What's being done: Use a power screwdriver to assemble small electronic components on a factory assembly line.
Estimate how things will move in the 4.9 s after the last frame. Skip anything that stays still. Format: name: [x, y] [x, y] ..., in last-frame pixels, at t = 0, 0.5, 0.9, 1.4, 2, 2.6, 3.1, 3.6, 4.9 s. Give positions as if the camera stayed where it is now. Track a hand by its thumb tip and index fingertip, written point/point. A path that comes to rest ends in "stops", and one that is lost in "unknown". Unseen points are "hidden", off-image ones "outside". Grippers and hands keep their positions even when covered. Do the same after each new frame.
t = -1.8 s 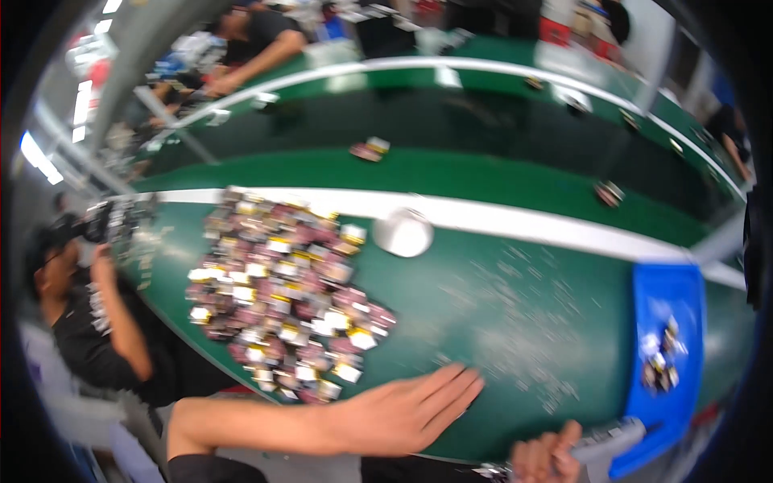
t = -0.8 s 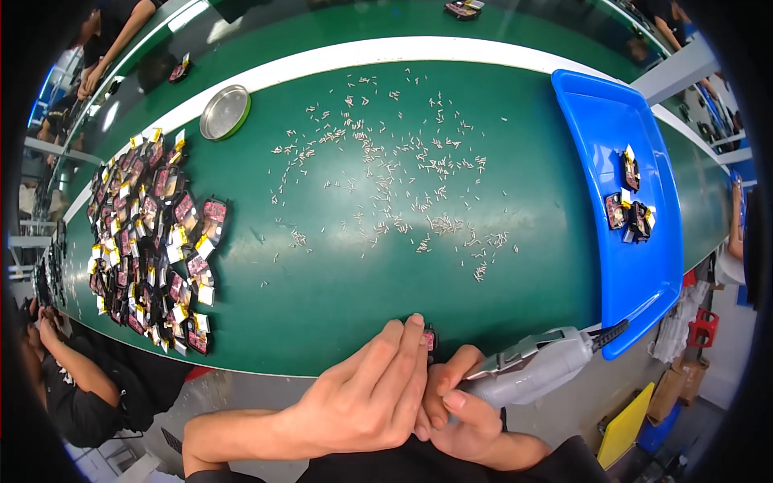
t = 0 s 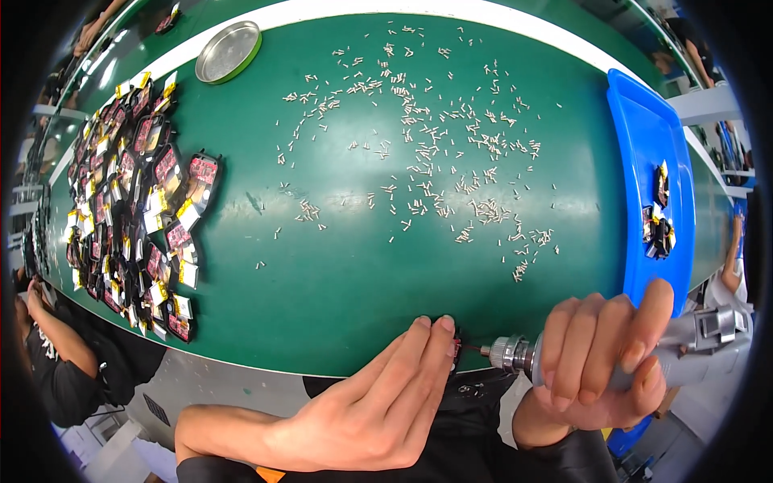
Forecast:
grey power screwdriver: [634, 354] [588, 435] [621, 417] [633, 398] [609, 324] [602, 328] [636, 351] [633, 391] [622, 395]
left hand: [413, 385]/[429, 342] [422, 377]/[428, 347] [428, 378]/[435, 351] [414, 385]/[424, 344] [109, 231]/[85, 193] [266, 221]/[262, 214] [361, 332]/[373, 328] [415, 388]/[425, 382] [403, 428]/[429, 430]
right hand: [647, 374]/[638, 343] outside/[592, 451] [602, 447]/[606, 415] [549, 420]/[564, 386] [595, 326]/[585, 319] [588, 329]/[576, 324] [635, 346]/[626, 342] [674, 374]/[660, 372] [669, 380]/[655, 373]

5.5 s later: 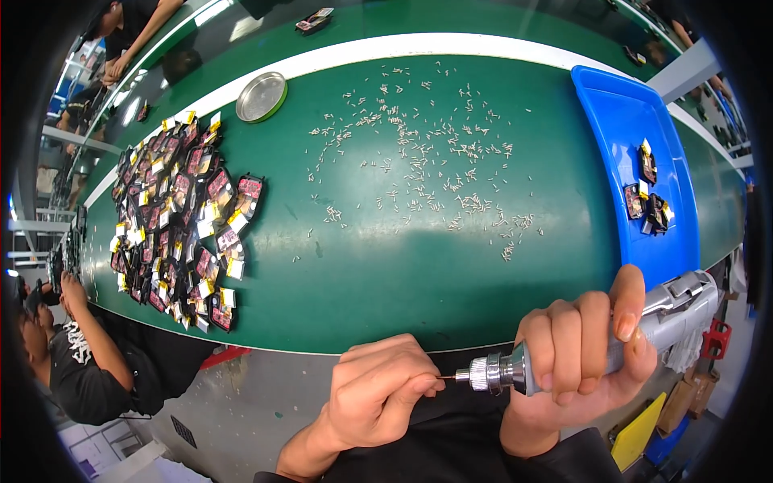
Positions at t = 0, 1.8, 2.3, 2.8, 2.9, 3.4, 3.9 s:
grey power screwdriver: [610, 344] hidden [566, 305] [556, 362] [550, 359] [529, 359] [534, 359]
black and pink electronic module: [143, 111] [132, 120] [185, 157] [430, 303] [428, 300] [456, 304] [458, 310]
left hand: [441, 374]/[430, 376] [146, 123]/[138, 115] [334, 284]/[361, 229] [402, 324]/[428, 281] [402, 318]/[426, 283] [427, 327]/[442, 303] [426, 336]/[443, 305]
right hand: [642, 334]/[628, 323] [571, 274]/[562, 273] [557, 322]/[547, 314] [525, 384]/[512, 375] [512, 381]/[501, 374] [469, 370]/[464, 353] [471, 375]/[465, 358]

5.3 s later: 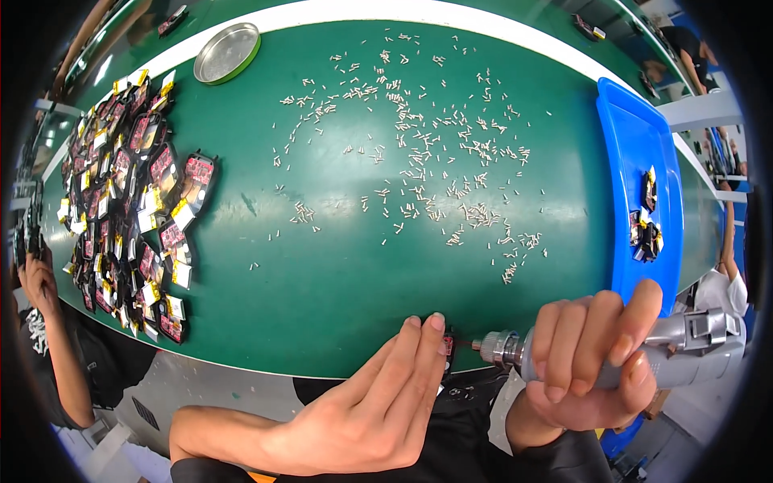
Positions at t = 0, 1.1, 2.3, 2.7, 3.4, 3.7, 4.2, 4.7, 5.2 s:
grey power screwdriver: [628, 353] [625, 376] [618, 370] [613, 374] [613, 366] [606, 363] [621, 354] [613, 349] [611, 374]
left hand: [411, 372]/[419, 347] [434, 378]/[425, 350] [430, 371]/[427, 346] [420, 371]/[426, 346] [419, 370]/[427, 347] [417, 371]/[427, 347] [434, 382]/[426, 352] [437, 376]/[425, 350] [430, 372]/[431, 346]
right hand: [641, 357]/[623, 345] [648, 395]/[638, 375] [653, 383]/[639, 367] [657, 381]/[638, 372] [668, 372]/[644, 360] [661, 368]/[638, 357] [671, 358]/[651, 341] [653, 349]/[639, 343] [661, 384]/[646, 378]

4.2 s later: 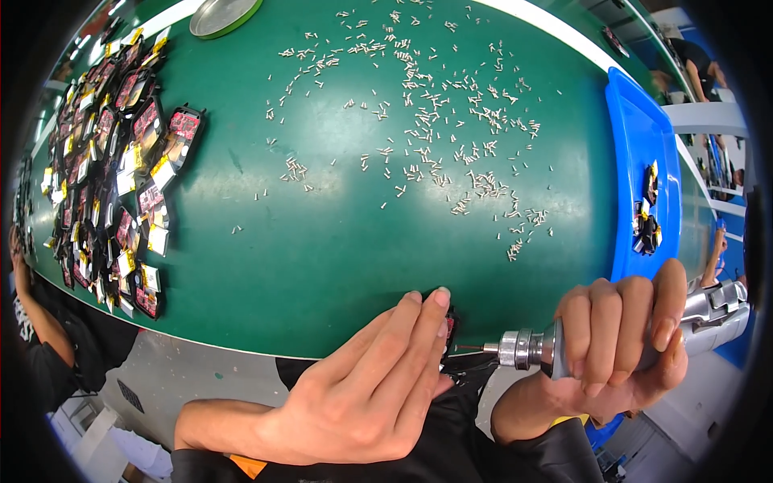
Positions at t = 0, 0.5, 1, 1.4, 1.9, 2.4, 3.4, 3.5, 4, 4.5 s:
grey power screwdriver: [634, 338] [628, 332] [626, 359] [626, 360] [624, 353] [632, 346] [620, 371] [641, 388] [650, 358] [607, 286]
black and pink electronic module: [449, 328] [447, 328] [448, 327] [450, 329] [449, 327] [454, 331] [449, 328] [448, 330] [406, 314] hidden
left hand: [428, 365]/[422, 332] [432, 359]/[421, 330] [425, 355]/[427, 325] [420, 354]/[427, 325] [422, 351]/[428, 323] [444, 361]/[427, 329] [438, 348]/[420, 326] [434, 354]/[420, 326] [387, 342]/[385, 311] [153, 224]/[138, 185]
right hand: [684, 344]/[664, 326] [671, 332]/[654, 326] [678, 369]/[660, 363] [677, 368]/[660, 361] [675, 364]/[657, 351] [683, 348]/[667, 339] [608, 404]/[595, 370] [599, 420]/[594, 379] [644, 363]/[629, 342] [599, 276]/[587, 275]

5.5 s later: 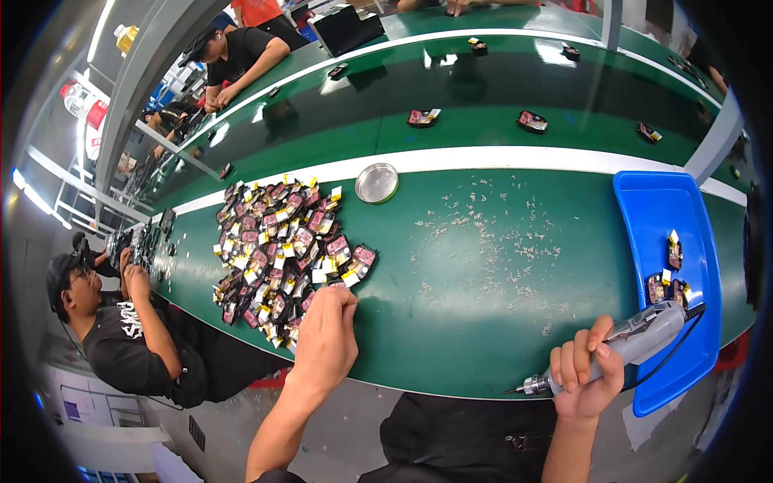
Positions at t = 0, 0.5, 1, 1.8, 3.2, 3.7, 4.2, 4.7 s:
grey power screwdriver: [614, 350] [614, 353] [614, 353] [619, 373] [615, 366] hidden hidden [565, 377]
black and pink electronic module: [226, 170] [226, 170] [226, 170] [226, 170] [226, 170] [226, 170] [208, 142] [472, 397]
left hand: [353, 308]/[352, 301] [364, 314]/[369, 309] [364, 316]/[369, 299] [455, 382]/[463, 372] [318, 321]/[319, 305] [213, 196]/[197, 190] [201, 188]/[200, 181] [432, 379]/[447, 353]
right hand: [602, 346]/[595, 344] [605, 346]/[599, 345] [605, 345]/[599, 343] [620, 359]/[612, 358] [638, 344]/[632, 336] unknown

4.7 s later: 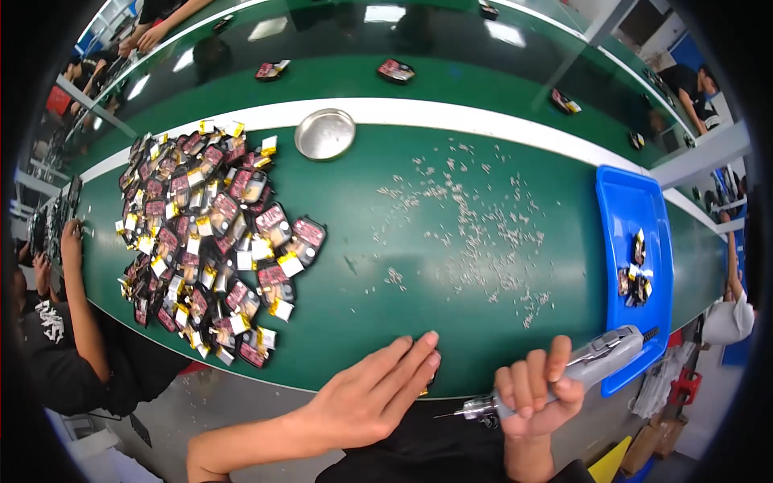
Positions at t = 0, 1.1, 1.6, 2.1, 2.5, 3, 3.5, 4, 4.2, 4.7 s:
grey power screwdriver: [562, 378] [615, 397] [586, 352] [564, 369] [586, 369] [597, 362] [597, 369] [606, 381] [605, 389] [599, 390]
black and pink electronic module: [426, 380] [460, 373] [458, 383] [458, 377] [452, 377] hidden hidden hidden hidden hidden
left hand: [406, 383]/[424, 355] [430, 394]/[444, 368] [432, 386]/[440, 370] [429, 392]/[436, 366] [425, 397]/[445, 364] [337, 322]/[347, 300] [367, 324]/[383, 315] [449, 400]/[457, 391] [455, 413]/[460, 405] [457, 420]/[469, 418]
right hand: [564, 379]/[557, 374] [610, 403]/[597, 399] [601, 344]/[587, 344] [521, 394]/[532, 380] [549, 402]/[550, 380] [595, 355]/[586, 355] [591, 364]/[584, 362] [627, 365]/[619, 366] [637, 371]/[629, 372] [630, 374]/[619, 374]

